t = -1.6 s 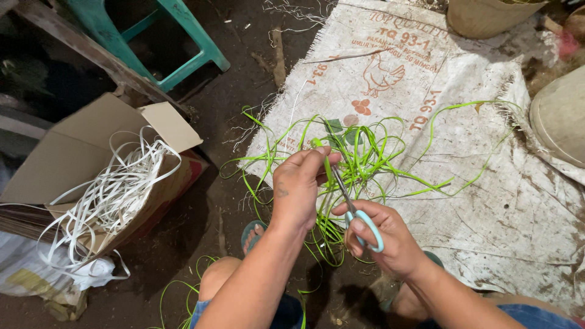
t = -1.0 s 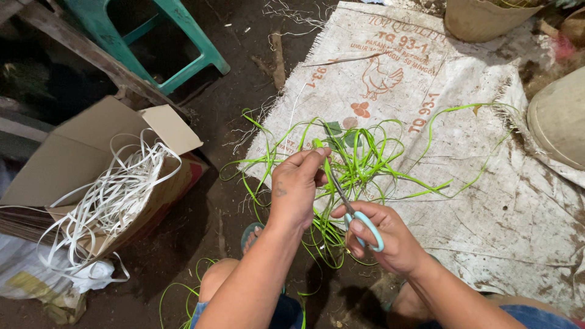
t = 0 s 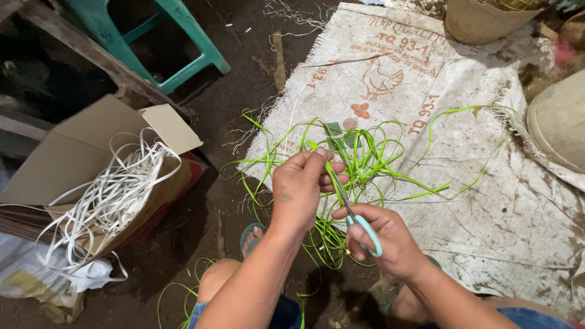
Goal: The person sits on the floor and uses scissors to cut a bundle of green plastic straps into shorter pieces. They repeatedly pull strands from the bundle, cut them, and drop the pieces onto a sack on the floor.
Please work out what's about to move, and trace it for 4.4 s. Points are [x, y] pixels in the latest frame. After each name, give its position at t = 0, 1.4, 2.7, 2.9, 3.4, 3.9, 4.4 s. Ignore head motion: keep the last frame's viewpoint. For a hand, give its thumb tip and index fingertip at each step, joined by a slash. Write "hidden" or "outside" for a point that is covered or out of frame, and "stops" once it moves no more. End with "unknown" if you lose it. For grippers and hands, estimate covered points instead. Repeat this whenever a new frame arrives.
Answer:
left hand: [321, 150]/[333, 157] [332, 158]/[342, 163] [328, 153]/[339, 158] [331, 156]/[344, 160] [329, 153]/[342, 156] [332, 157]/[345, 158] [329, 154]/[341, 155]

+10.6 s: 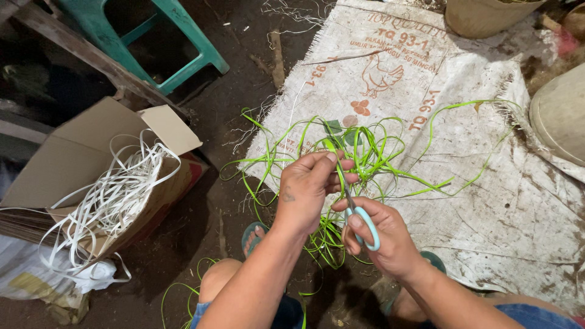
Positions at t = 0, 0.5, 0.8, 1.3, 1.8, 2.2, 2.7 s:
left hand: [330, 155]/[343, 153] [321, 147]/[331, 148] [326, 151]/[337, 152] stops

